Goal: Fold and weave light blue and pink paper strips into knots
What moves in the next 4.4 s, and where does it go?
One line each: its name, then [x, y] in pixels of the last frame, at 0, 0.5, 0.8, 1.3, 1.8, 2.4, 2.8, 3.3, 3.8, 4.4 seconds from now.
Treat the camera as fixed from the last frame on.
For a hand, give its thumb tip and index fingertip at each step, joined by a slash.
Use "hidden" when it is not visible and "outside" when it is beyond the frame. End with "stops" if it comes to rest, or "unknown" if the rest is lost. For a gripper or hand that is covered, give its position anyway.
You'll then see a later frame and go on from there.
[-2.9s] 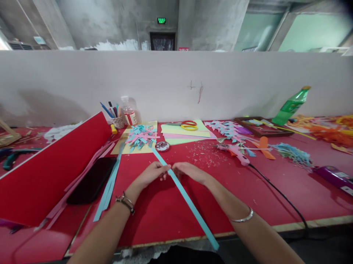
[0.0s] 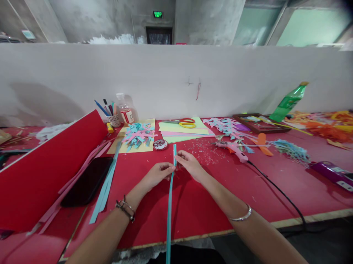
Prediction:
light blue paper strips: [170, 191] [181, 188] [181, 187] [183, 187] [183, 188] [179, 184] [175, 177] [172, 167] stops
left hand: [176, 167]/[177, 171] [176, 169]/[178, 171] [174, 168]/[172, 172] [175, 167]/[172, 171] [173, 163]/[171, 170] [170, 160]/[170, 167] [163, 156]/[162, 163] [158, 153]/[158, 158] [158, 153]/[158, 161] [159, 155]/[160, 153]
right hand: [175, 157]/[176, 158] [173, 158]/[175, 162] [170, 167]/[174, 165] [171, 165]/[174, 166] [172, 162]/[174, 167] [173, 160]/[174, 166] [170, 170]/[170, 174] [171, 168]/[170, 169] [170, 171]/[172, 172] [171, 171]/[168, 164]

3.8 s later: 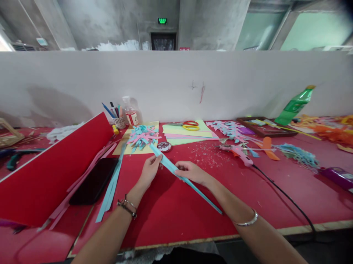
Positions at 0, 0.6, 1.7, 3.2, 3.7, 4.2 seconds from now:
light blue paper strips: [176, 172] [175, 171] [172, 167] [177, 163] [179, 165] [179, 161]
left hand: [163, 155]/[163, 163] [164, 156]/[164, 154] [168, 161]/[168, 160] [166, 157]/[164, 159] [173, 165]/[173, 155] [160, 154]/[162, 156]
right hand: [175, 172]/[176, 174] [175, 173]/[172, 165] [176, 170]/[174, 171] [180, 160]/[180, 159] [184, 156]/[184, 157] [183, 157]/[182, 159]

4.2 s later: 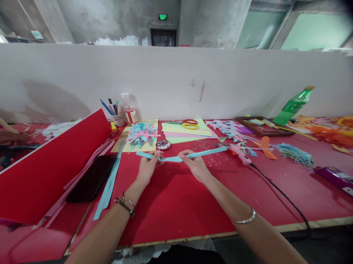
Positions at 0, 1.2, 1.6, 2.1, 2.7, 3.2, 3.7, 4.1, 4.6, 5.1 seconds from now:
light blue paper strips: [178, 159] [174, 167] [162, 154] [164, 156] [167, 160] [170, 163] [174, 158] [172, 159] [172, 161] [170, 158]
left hand: [159, 152]/[161, 154] [167, 158]/[168, 160] [167, 159]/[169, 160] [163, 156]/[165, 152] [159, 151]/[162, 152] [161, 152]/[165, 153] [160, 151]/[164, 150] [170, 159]/[172, 162] [167, 156]/[168, 161] [157, 150]/[158, 156]
right hand: [182, 155]/[181, 157] [174, 170]/[166, 166] [175, 166]/[174, 171] [177, 161]/[180, 168] [178, 161]/[179, 162] [174, 166]/[173, 171] [176, 162]/[176, 165] [176, 164]/[174, 170] [176, 165]/[174, 170] [176, 164]/[174, 167]

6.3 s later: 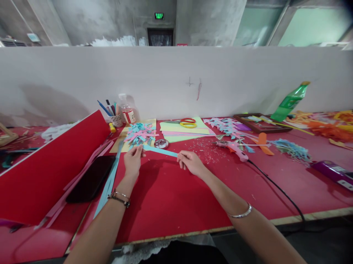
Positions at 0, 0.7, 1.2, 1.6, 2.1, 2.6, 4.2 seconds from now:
light blue paper strips: [161, 151] [152, 155] [155, 154] [158, 153] [159, 154] [169, 154] [179, 154]
left hand: [142, 146]/[144, 151] [173, 163]/[171, 168] [173, 165]/[171, 175] [173, 167]/[172, 176] [170, 165]/[167, 174] [169, 170]/[171, 171] [112, 166]/[101, 158]
right hand: [178, 155]/[178, 162] [173, 160]/[173, 168] [175, 172]/[173, 176] [176, 173]/[174, 178] [177, 169]/[172, 173] [174, 163]/[169, 162] [178, 157]/[178, 158]

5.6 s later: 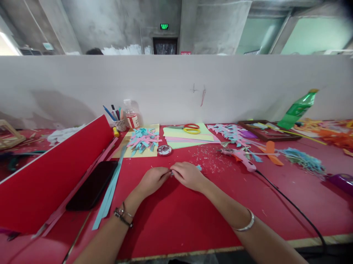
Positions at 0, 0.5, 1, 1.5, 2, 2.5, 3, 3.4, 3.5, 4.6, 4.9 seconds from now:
light blue paper strips: [185, 170] [174, 174] [176, 167] [175, 161] [160, 170] [166, 181] [174, 179] [176, 176] [175, 177] [188, 201] [188, 204]
left hand: [170, 173]/[170, 178] [168, 173]/[167, 182] [163, 168]/[162, 177] [159, 162]/[157, 173] [163, 164]/[170, 168] [167, 164]/[175, 170] [180, 179]/[181, 182] [177, 176]/[177, 187] [178, 177]/[177, 189] [172, 168]/[174, 167] [170, 167]/[174, 168]
right hand: [174, 173]/[169, 173] [180, 176]/[180, 178] [190, 165]/[191, 167] [189, 153]/[183, 155] [183, 168]/[180, 165] [177, 162]/[174, 158] [184, 156]/[180, 159] [192, 151]/[190, 151] [191, 151]/[190, 152] [176, 168]/[172, 177] [171, 175]/[169, 185]

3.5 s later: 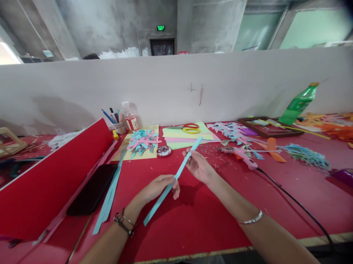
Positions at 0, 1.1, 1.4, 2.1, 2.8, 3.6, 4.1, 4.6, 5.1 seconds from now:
light blue paper strips: [175, 178] [189, 202] [189, 205] [165, 182] [172, 168] [175, 202] [184, 204] [176, 211] [176, 213]
left hand: [177, 177]/[177, 190] [172, 169]/[174, 167] [170, 168]/[174, 168] [154, 146]/[152, 151] [150, 140]/[149, 144] [155, 151]/[153, 157] [178, 159]/[178, 166] [174, 157]/[174, 165] [173, 158]/[172, 167]
right hand: [190, 151]/[189, 151] [175, 168]/[172, 178] [171, 176]/[169, 186] [166, 181]/[162, 177] [173, 169]/[170, 174] outside [175, 155]/[180, 163] [174, 159]/[176, 167] [173, 161]/[177, 170]

